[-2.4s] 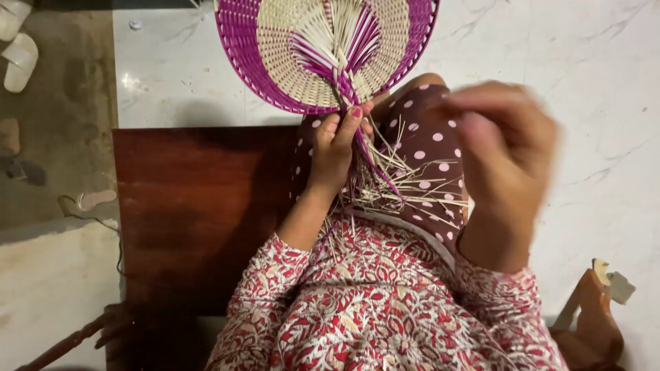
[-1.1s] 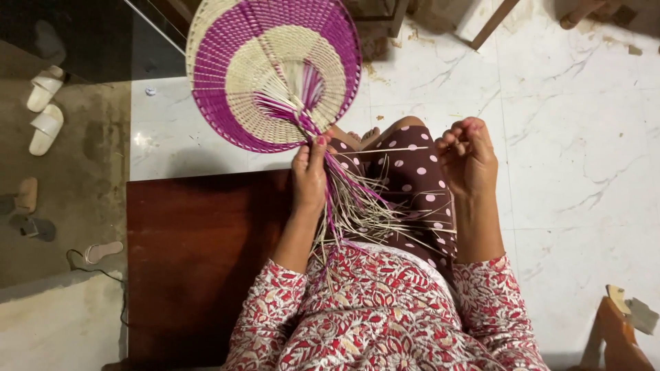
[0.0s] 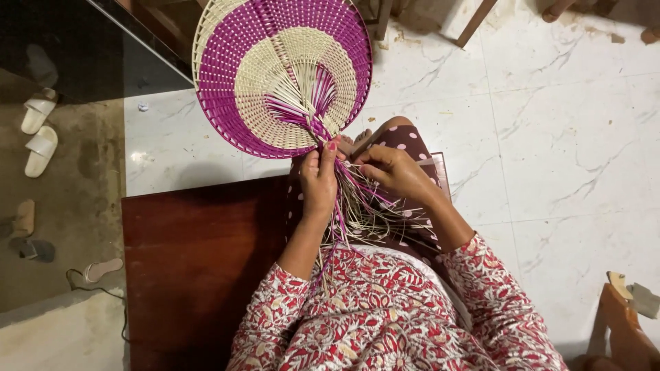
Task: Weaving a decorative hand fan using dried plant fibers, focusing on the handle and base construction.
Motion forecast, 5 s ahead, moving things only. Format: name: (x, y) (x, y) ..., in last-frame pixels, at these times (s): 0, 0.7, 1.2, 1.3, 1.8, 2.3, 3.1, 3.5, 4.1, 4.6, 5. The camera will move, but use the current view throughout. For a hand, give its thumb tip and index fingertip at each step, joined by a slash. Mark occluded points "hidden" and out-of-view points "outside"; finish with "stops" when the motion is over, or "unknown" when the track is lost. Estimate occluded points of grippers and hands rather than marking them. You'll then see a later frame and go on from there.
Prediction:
purple and cream woven hand fan: (291, 82) (315, 78) (305, 60) (309, 63) (353, 79) (347, 83) (320, 76) (388, 90) (395, 94) (362, 79) (351, 76)
left hand: (332, 144)/(343, 154) (348, 152)/(351, 159) (332, 141)/(338, 152) (338, 146)/(344, 159) (371, 161)/(377, 170) (367, 160)/(374, 166) (346, 163)/(356, 170) (373, 181)/(379, 188) (370, 193)/(379, 197) (362, 179)/(369, 182) (361, 158)/(369, 164)
right hand: (359, 174)/(357, 167) (358, 168)/(358, 167) (374, 177)/(372, 173) (386, 161)/(385, 151) (377, 163)/(387, 155) (372, 165)/(373, 159) (428, 154)/(428, 154) (388, 180)/(381, 170) (377, 183)/(379, 183) (406, 159)/(409, 158) (365, 172)/(364, 165)

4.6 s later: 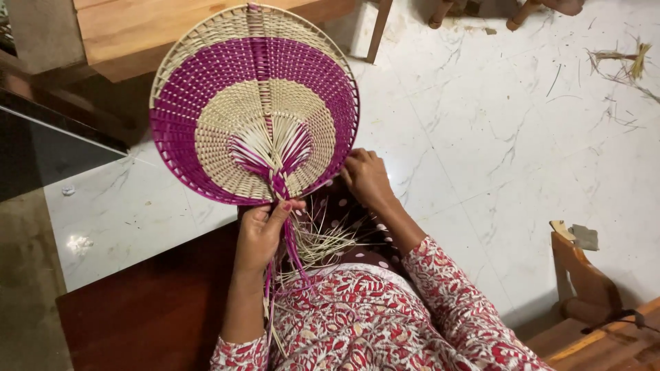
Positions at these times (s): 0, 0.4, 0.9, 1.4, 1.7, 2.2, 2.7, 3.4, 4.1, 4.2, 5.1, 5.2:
purple and cream woven hand fan: (264, 117) (254, 117) (239, 116) (177, 114) (266, 107) (358, 122) (359, 124) (350, 129) (350, 130) (351, 129) (313, 117) (313, 120)
left hand: (291, 206)/(300, 208) (286, 188)/(296, 190) (279, 188)/(291, 192) (236, 185)/(249, 187) (281, 188)/(293, 203) (329, 199)/(325, 224) (329, 199)/(325, 225) (325, 193)/(320, 219) (321, 198)/(321, 215) (324, 199)/(321, 196) (299, 183)/(294, 181) (301, 183)/(296, 182)
right hand: (338, 176)/(341, 174) (298, 198)/(295, 192) (313, 183)/(313, 180) (342, 171)/(341, 169) (336, 173)/(340, 170) (333, 196)/(336, 192) (332, 194)/(334, 193) (320, 197)/(322, 199) (318, 195)/(323, 198) (317, 195)/(322, 198) (332, 192)/(332, 195) (328, 192)/(327, 193)

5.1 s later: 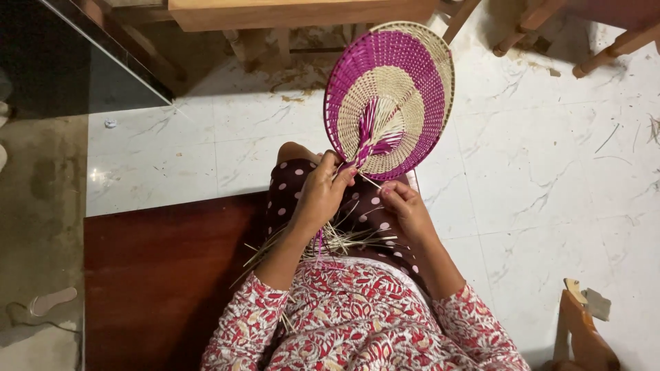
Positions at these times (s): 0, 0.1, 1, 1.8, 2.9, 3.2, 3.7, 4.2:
purple and cream woven hand fan: (385, 113) (384, 116) (402, 170) (395, 173) (369, 118) (394, 129) (400, 148) (393, 150)
left hand: (353, 173)/(348, 170) (355, 173)/(349, 170) (350, 202)/(345, 207) (340, 219)/(336, 224) (323, 169)/(326, 172) (347, 175)/(346, 178) (352, 187)/(348, 184) (345, 188)/(343, 187)
right hand: (379, 190)/(378, 193) (378, 189)/(377, 190) (354, 175)/(357, 176) (327, 171)/(328, 175) (373, 199)/(370, 189) (386, 193)/(381, 191) (361, 198)/(360, 193) (330, 209)/(341, 202)

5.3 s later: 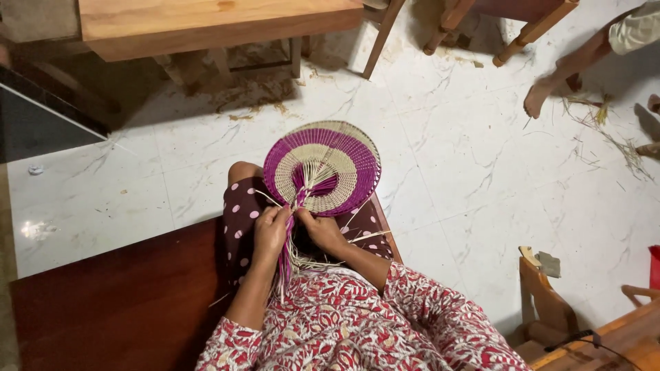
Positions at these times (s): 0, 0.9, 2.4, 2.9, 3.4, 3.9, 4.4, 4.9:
purple and cream woven hand fan: (319, 175) (301, 199) (298, 204) stops
left hand: (288, 207)/(290, 214) (295, 229)/(294, 235) (289, 231)/(292, 236) (294, 229)/(292, 234) (295, 235)/(296, 239) (296, 241)/(295, 241) (296, 245)/(298, 246) (296, 248)/(296, 251)
right hand: (294, 217)/(302, 222) (299, 228)/(306, 248) (297, 242)/(304, 253) (315, 237)/(310, 241) (316, 219)/(314, 223) (295, 221)/(296, 220) (290, 224)/(286, 222) (292, 228)/(289, 226)

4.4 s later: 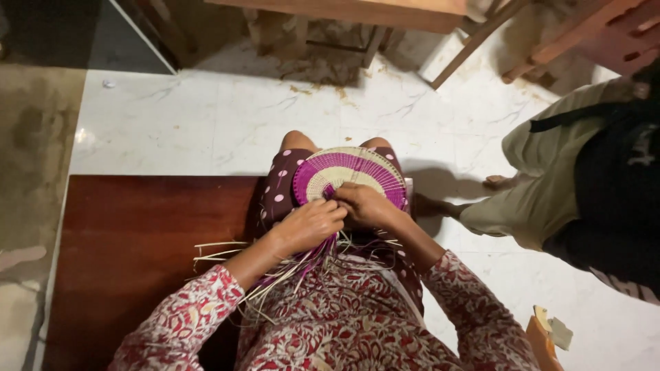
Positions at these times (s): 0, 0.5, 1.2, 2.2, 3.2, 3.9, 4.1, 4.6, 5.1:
left hand: (334, 226)/(336, 227) (332, 229)/(332, 231) (342, 234)/(332, 234) (345, 231)/(336, 236) (335, 234)/(343, 221) (330, 229)/(338, 227) (332, 240)/(341, 230) (338, 224)/(341, 213) (338, 229)/(337, 227)
right hand: (336, 204)/(333, 201) (335, 209)/(333, 206) (339, 215)/(340, 213) (346, 227)/(348, 219) (346, 229)/(342, 222) (341, 227)/(339, 221) (343, 223)/(340, 217) (344, 214)/(347, 215) (344, 223)/(347, 215)

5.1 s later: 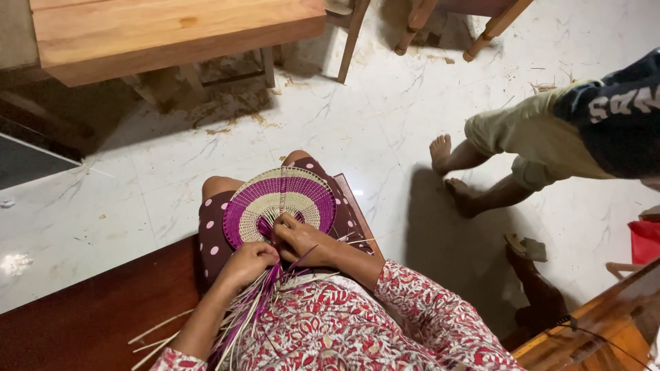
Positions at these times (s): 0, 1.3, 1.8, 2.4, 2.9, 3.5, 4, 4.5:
purple and cream woven hand fan: (279, 212) (275, 208) (273, 207) (271, 205) (262, 203) (253, 203) (256, 202) (259, 201)
left hand: (278, 258)/(278, 255) (262, 258)/(264, 254) (259, 258)/(259, 258) (257, 254)/(255, 255) (240, 248)/(242, 247) (232, 242)/(234, 241) stops
right hand: (280, 249)/(279, 241) (276, 261)/(276, 256) (276, 263)/(274, 256) (271, 265)/(272, 253) (258, 255)/(256, 247) (243, 253)/(239, 250) (243, 251)/(239, 249) (235, 242)/(236, 241)

